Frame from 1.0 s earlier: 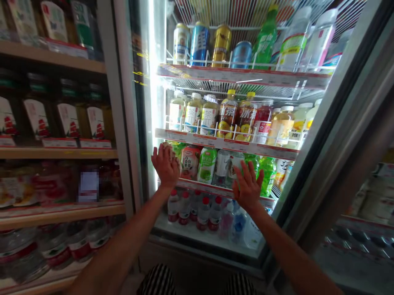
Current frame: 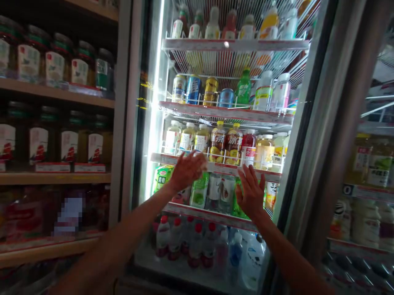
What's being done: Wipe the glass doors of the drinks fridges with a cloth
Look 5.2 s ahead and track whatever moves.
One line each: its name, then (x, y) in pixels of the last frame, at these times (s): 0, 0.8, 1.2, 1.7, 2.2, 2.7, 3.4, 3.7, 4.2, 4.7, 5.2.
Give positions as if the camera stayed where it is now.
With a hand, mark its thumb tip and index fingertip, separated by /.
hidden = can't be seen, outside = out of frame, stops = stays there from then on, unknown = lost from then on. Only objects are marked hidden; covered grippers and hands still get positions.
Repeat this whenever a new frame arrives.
crumpled beige cleaning cloth: (197, 164) (211, 140) (254, 159) (248, 144) (216, 166) (191, 163) (194, 173) (185, 164) (193, 159) (167, 147) (196, 190)
left hand: (199, 171)/(203, 160) (222, 152)/(226, 138) (256, 168)/(267, 158) (258, 161)/(264, 149) (210, 164)/(215, 152) (187, 167)/(189, 155) (189, 169)/(192, 157) (183, 163)/(185, 151) (194, 163)/(201, 153) (184, 159)/(187, 145) (190, 185)/(201, 179)
right hand: (237, 185)/(237, 170) (260, 180)/(266, 164) (276, 182)/(287, 166) (281, 180)/(292, 163) (249, 169)/(255, 152) (228, 172)/(230, 156) (228, 173)/(228, 157) (229, 173)/(230, 158) (230, 173)/(229, 158) (232, 174)/(232, 158) (228, 176)/(228, 160)

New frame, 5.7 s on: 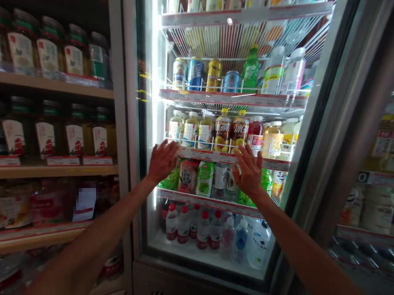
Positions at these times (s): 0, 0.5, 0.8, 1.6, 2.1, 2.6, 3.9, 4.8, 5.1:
crumpled beige cleaning cloth: (171, 155) (202, 158) (196, 150) (264, 141) (293, 133) (232, 117) (186, 178) (246, 166) (234, 194)
left hand: (181, 166)/(185, 155) (199, 159)/(197, 143) (190, 165)/(182, 145) (186, 165)/(172, 145) (187, 164)/(172, 144) (181, 163)/(172, 145) (168, 188)/(163, 171) (193, 194)/(190, 177) (201, 204)/(201, 186)
right hand: (235, 166)/(234, 150) (221, 169)/(217, 153) (183, 164)/(181, 151) (247, 148)/(247, 142) (262, 143)/(265, 130) (226, 125)/(231, 106) (191, 177)/(180, 167) (234, 181)/(229, 168) (227, 202)/(226, 188)

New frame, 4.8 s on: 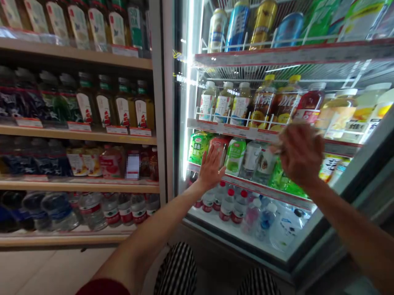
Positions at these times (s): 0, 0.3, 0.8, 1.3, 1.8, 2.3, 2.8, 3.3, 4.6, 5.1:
crumpled beige cleaning cloth: (297, 141) (272, 173) (290, 170) (261, 152) (205, 169) (198, 144) (237, 170) (278, 175) (232, 173) (208, 145)
left hand: (225, 168)/(224, 150) (233, 178)/(234, 161) (231, 179)/(234, 163) (211, 176)/(208, 161) (187, 172)/(182, 157) (180, 169)/(174, 155) (203, 169)/(199, 153) (233, 181)/(237, 166) (207, 172)/(207, 158) (188, 167)/(184, 153)
right hand: (276, 158)/(273, 142) (263, 180)/(263, 165) (281, 182)/(276, 172) (252, 169)/(248, 156) (205, 167)/(198, 160) (193, 163)/(187, 154) (240, 175)/(230, 165) (273, 187)/(266, 177) (235, 173)/(227, 163) (205, 159)/(197, 149)

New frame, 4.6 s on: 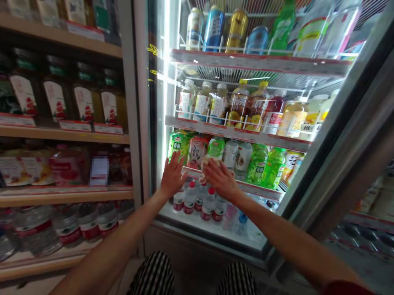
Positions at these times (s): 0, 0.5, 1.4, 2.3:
crumpled beige cleaning cloth: (211, 170) (186, 142) (176, 162) (251, 149)
left hand: (186, 171)/(185, 156) (166, 167)/(161, 151) (157, 164)/(151, 149) (204, 171)/(207, 155)
right hand: (214, 170)/(206, 160) (183, 157)/(175, 147) (180, 163)/(170, 155) (237, 170)/(233, 157)

